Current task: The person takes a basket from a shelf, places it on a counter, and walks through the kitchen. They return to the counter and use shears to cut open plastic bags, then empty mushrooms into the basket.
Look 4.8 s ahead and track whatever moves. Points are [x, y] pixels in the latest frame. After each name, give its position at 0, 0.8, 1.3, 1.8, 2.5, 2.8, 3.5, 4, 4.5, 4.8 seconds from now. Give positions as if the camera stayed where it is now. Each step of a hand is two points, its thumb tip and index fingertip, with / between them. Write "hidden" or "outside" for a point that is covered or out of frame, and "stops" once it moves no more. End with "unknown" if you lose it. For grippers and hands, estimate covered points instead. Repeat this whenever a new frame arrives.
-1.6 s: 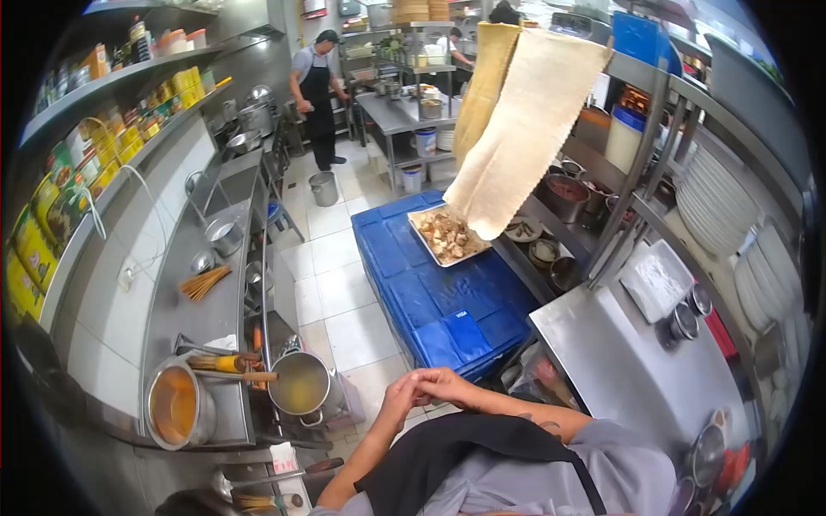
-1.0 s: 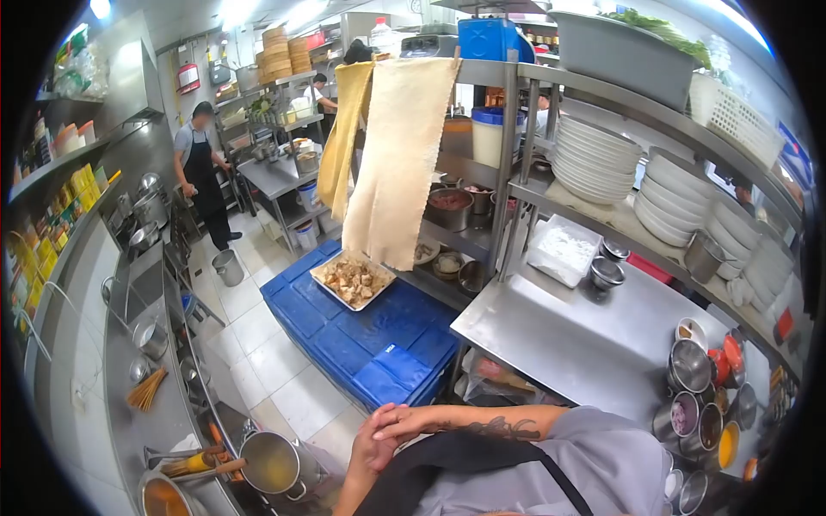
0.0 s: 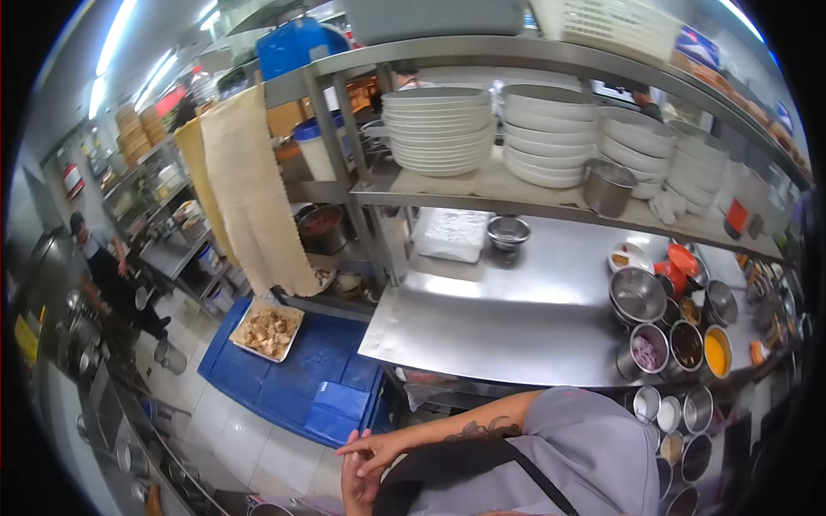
white perforated plastic basket: [607, 23] [607, 23] [607, 23] [607, 23] [607, 23] [607, 23] [606, 19] [661, 37] [743, 115] [697, 295]
left hand: [348, 452]/[355, 434] [362, 479]/[374, 486] [374, 480]/[385, 489] [432, 472]/[450, 476] [469, 449]/[479, 443] [477, 422]/[488, 416] [480, 367]/[491, 361] [595, 137]/[632, 149] [652, 97]/[713, 72] [602, 260]/[663, 248]
right hand: [360, 473]/[336, 457] outside/[346, 496] outside/[355, 495] [431, 506]/[413, 487] [601, 319]/[596, 295] [642, 21]/outside outside outside unknown

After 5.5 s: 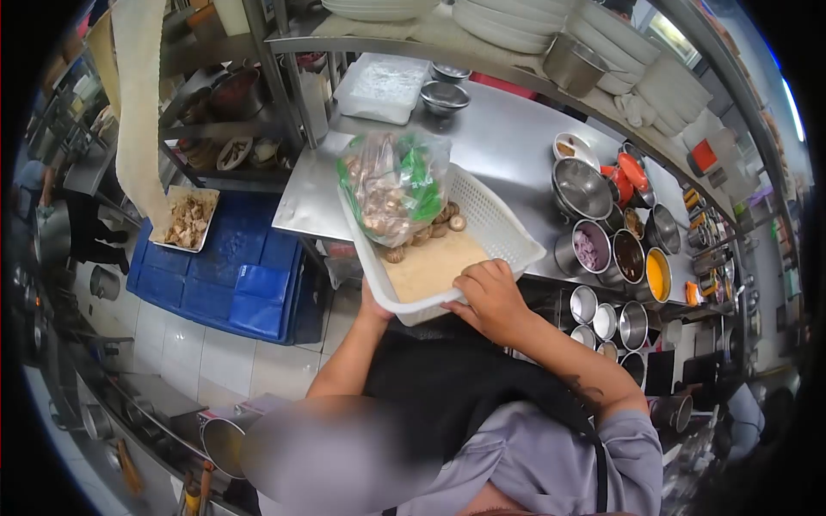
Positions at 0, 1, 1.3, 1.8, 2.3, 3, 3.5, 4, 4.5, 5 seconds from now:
white perforated plastic basket: [436, 239] [434, 219] [432, 199] stops
large clear plastic bag of mushroom packets: [392, 183] [425, 165] [465, 203] [480, 200] [483, 200] [438, 168] [432, 159] [432, 163] [421, 168] [442, 178]
left hand: [388, 255]/[410, 252] [401, 164]/[399, 155] [443, 258]/[449, 238] [443, 258]/[440, 240] [459, 213]/[464, 196] [435, 165]/[438, 153] [443, 189]/[440, 169] [458, 175]/[454, 180] [459, 166]/[453, 174] [428, 165]/[423, 161]
right hand: [458, 309]/[461, 287] [456, 287]/[452, 270] [434, 285]/[432, 266] [506, 237]/[508, 220] [493, 227]/[500, 205] [470, 190]/[475, 189] [457, 175]/[459, 179] [461, 182]/[464, 162] [450, 180]/[457, 163] [479, 178]/[473, 163]

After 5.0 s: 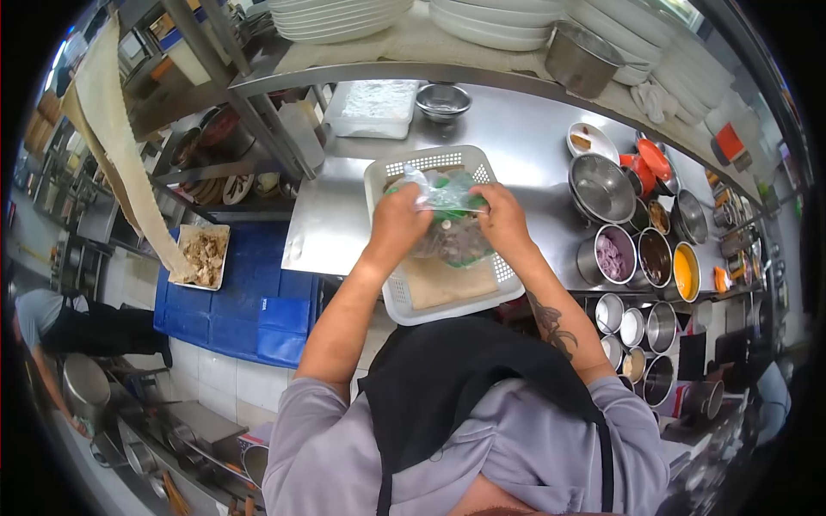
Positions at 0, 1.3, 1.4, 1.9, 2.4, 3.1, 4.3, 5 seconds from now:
large clear plastic bag of mushroom packets: [443, 217] [438, 214] [443, 213] [441, 227] [419, 226] [432, 201] [445, 211] [440, 209]
left hand: [425, 207]/[418, 203] [479, 258]/[489, 241] [468, 236]/[470, 224] [428, 197]/[429, 179] [383, 177]/[378, 170] [378, 137]/[385, 122] [406, 178]/[403, 172] [421, 226]/[428, 217]
right hand: [485, 210]/[477, 194] [481, 221]/[481, 227] [483, 217]/[482, 223] [473, 219]/[473, 226] [475, 256]/[481, 271] [510, 218]/[514, 231] [494, 201]/[499, 206] [465, 258]/[476, 216]

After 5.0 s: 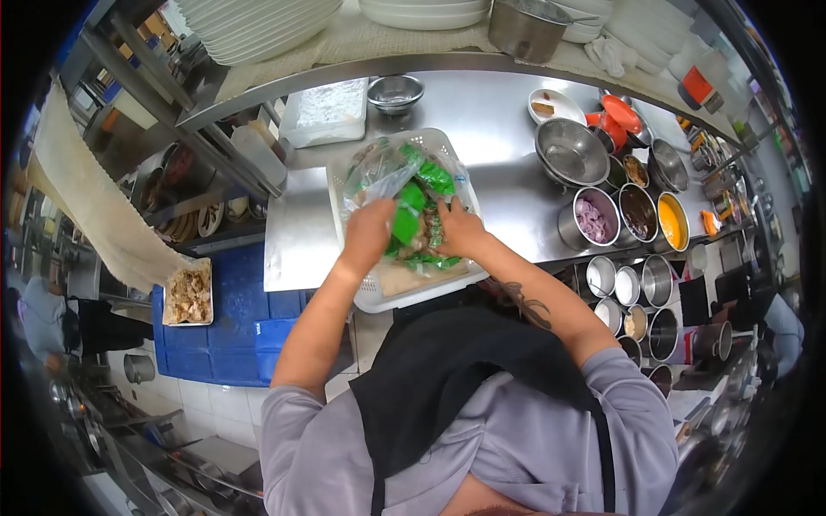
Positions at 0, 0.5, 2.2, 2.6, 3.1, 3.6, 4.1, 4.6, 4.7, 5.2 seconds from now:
white perforated plastic basket: [408, 219] [408, 219] [408, 219] [408, 219] [408, 219] [408, 219] [413, 215] [411, 215] [410, 216] [396, 200]
small green-topped mushroom packet: [410, 222] [364, 142] [405, 159] [416, 190] [412, 194] [409, 198] [425, 232] stops
left hand: [389, 225]/[394, 215] [330, 117]/[332, 108] [390, 204]/[391, 187] [334, 196]/[333, 197] unknown
right hand: [441, 248]/[445, 204] [435, 254]/[443, 229] [411, 176]/[430, 149] [436, 209]/[438, 183] unknown

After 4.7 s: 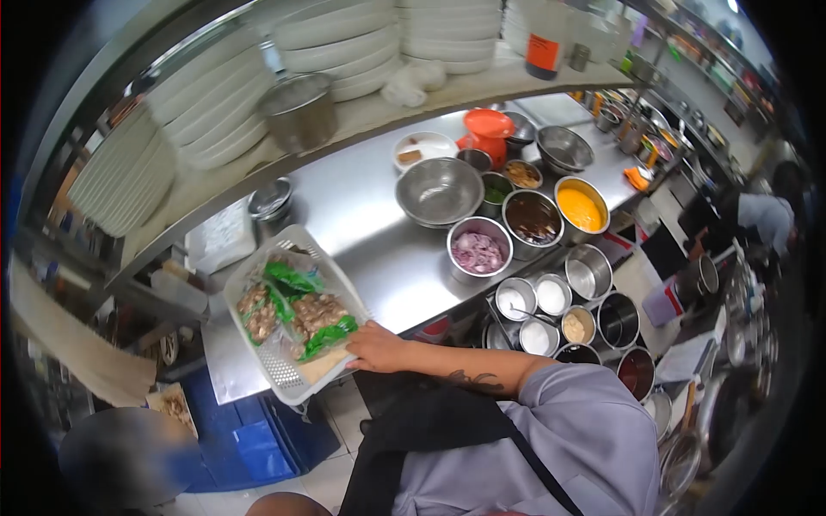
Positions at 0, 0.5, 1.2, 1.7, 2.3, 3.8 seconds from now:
white perforated plastic basket: [297, 315] [282, 308] stops
left hand: [284, 410]/[284, 415] [247, 491]/[250, 491] outside outside outside unknown
right hand: [352, 369]/[354, 354] [298, 460]/[282, 448] [282, 511]/[271, 506] [261, 510]/[253, 507] outside outside

